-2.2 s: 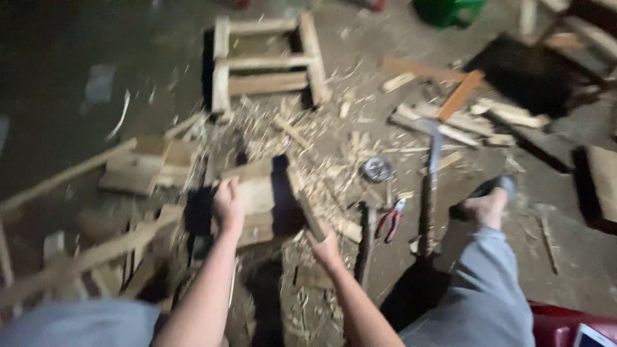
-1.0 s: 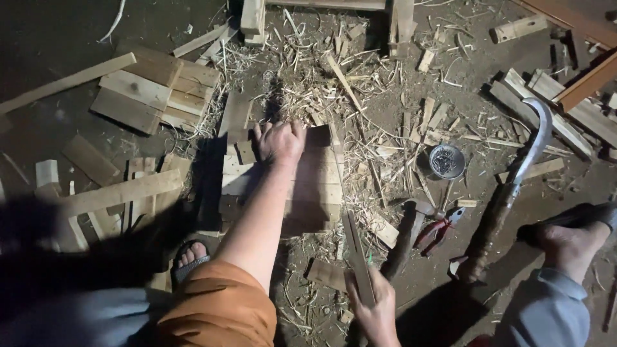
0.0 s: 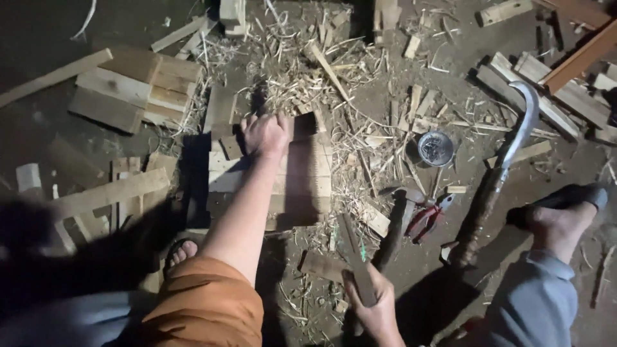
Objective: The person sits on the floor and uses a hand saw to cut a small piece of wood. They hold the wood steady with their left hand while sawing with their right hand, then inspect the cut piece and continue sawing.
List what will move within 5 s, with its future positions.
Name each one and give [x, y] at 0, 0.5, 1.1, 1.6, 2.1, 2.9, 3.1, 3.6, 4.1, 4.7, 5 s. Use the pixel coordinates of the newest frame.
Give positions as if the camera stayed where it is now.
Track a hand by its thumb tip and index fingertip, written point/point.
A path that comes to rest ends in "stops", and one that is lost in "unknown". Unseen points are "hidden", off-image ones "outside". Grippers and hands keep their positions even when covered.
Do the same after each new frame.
hand saw with wooden handle: [339, 202] [341, 201] [333, 173] [327, 161] [327, 150] [336, 184] [328, 154] [330, 180] [333, 182] [338, 194] [338, 200]
right hand: [349, 273]/[351, 276] [340, 266]/[348, 270] [333, 237]/[342, 228] [333, 224]/[330, 219] [329, 209]/[332, 205] [336, 241]/[345, 250] [329, 217]/[337, 224] [331, 245]/[333, 248] [333, 251]/[335, 250] [339, 253]/[340, 255] [335, 263]/[340, 269]

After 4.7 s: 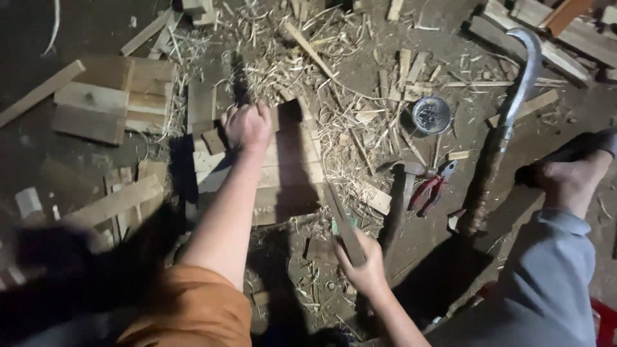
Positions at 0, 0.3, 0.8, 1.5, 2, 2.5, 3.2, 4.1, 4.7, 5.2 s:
hand saw with wooden handle: [324, 178] [325, 185] [324, 185] [308, 153] [323, 175] [323, 182] [330, 184] [357, 194] [372, 241] [372, 241]
small flat wooden slat: [256, 126] [254, 127] [254, 128] [250, 129] [254, 128] [253, 127] [256, 127] [347, 210] [317, 295] [344, 315]
left hand: [260, 101]/[259, 120] [257, 102]/[256, 118] [259, 101]/[257, 117] [258, 99]/[258, 119] [261, 99]/[259, 119] [260, 100]/[257, 118] [275, 114]/[269, 109] [340, 217]/[352, 200] [333, 296]/[363, 308] [350, 307]/[380, 319]
right hand: [333, 239]/[334, 241] [330, 250]/[336, 254] [330, 258]/[337, 262] [320, 216]/[321, 214] [333, 240]/[336, 241] [333, 250]/[335, 257] [343, 252]/[347, 261] [347, 264]/[354, 262] [423, 319]/[389, 276] outside/[413, 332]

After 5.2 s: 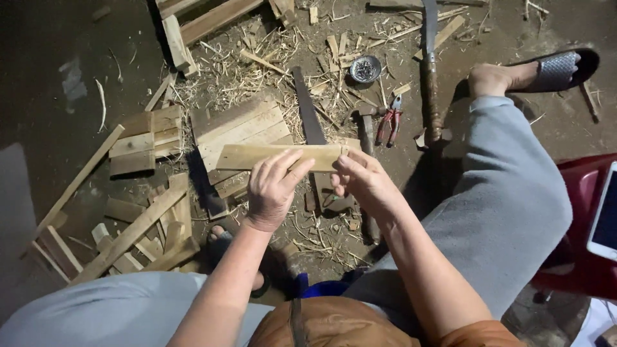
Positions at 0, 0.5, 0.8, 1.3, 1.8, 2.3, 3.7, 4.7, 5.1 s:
hand saw with wooden handle: [314, 135] [314, 135] [314, 135] [314, 135] [313, 142] [315, 141] [320, 132] [318, 105] [283, 114]
small flat wooden slat: [281, 158] [286, 163] [279, 166] [283, 172] [232, 166] [238, 176] [233, 173] [239, 129] [237, 127]
left hand: [296, 167]/[313, 162] [308, 173]/[294, 141] [281, 157]/[268, 164] [284, 159]/[272, 167] [222, 163]/[222, 167] [224, 173]/[225, 176] [218, 171]/[218, 175] [232, 118]/[226, 110] [233, 117]/[226, 108]
right hand: [339, 155]/[332, 156] [337, 167]/[326, 151] [336, 165]/[325, 160] [332, 167]/[329, 172] [332, 199]/[333, 189] [332, 208]/[333, 199] [327, 173]/[328, 157] [328, 139]/[334, 144] [299, 155]/[305, 159]

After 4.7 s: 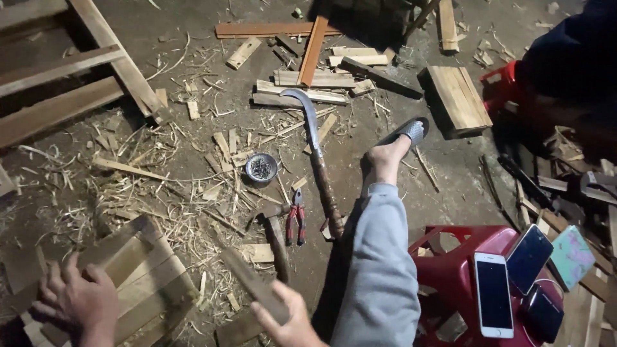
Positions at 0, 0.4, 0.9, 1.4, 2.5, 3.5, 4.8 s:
hand saw with wooden handle: [229, 258] [183, 280] [198, 290] [151, 275] [129, 264] [122, 268] [127, 256]
left hand: [89, 268]/[77, 255] [92, 264]/[77, 251] [88, 269]/[61, 257] [94, 270]/[66, 253] [77, 261]/[76, 263] stops
right hand: [252, 305]/[256, 300] [215, 334]/[223, 334] [233, 330]/[245, 307] [210, 330]/[222, 331] [183, 315]/[182, 308] [171, 322]/[175, 313] [172, 317]/[183, 297]

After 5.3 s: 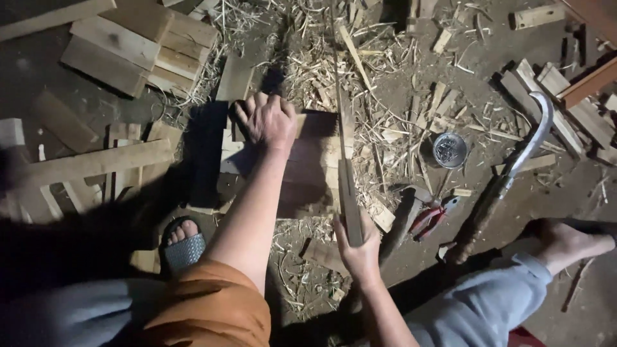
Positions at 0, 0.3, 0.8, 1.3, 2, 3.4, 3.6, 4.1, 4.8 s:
hand saw with wooden handle: [343, 149] [346, 135] [355, 191] [356, 180] [345, 156] [350, 170] [351, 168] [349, 153] [351, 182]
left hand: [282, 100]/[279, 105] [303, 104]/[298, 107] [310, 101]/[304, 110] [312, 103]/[307, 97] [313, 100]/[305, 105] [314, 101]/[307, 100] [315, 101]/[308, 99] [315, 101]/[307, 107] [314, 102]/[305, 111]
right hand: [329, 219]/[335, 222] [342, 210]/[351, 213] [359, 267]/[361, 264] [360, 252]/[361, 245] [341, 230]/[349, 225] [353, 243]/[353, 237] [352, 240]/[353, 237] [343, 221]/[347, 212] [346, 255]/[353, 250]

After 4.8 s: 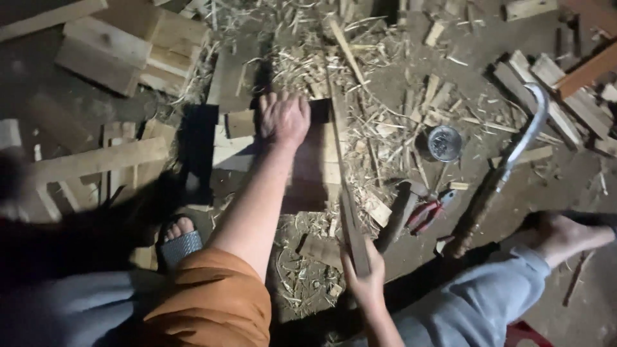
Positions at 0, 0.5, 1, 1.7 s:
hand saw with wooden handle: [342, 173] [344, 180] [343, 175] [351, 144]
right hand: [338, 247]/[345, 242] [346, 251]/[346, 249] [348, 245]/[347, 240] [359, 215]/[360, 220]

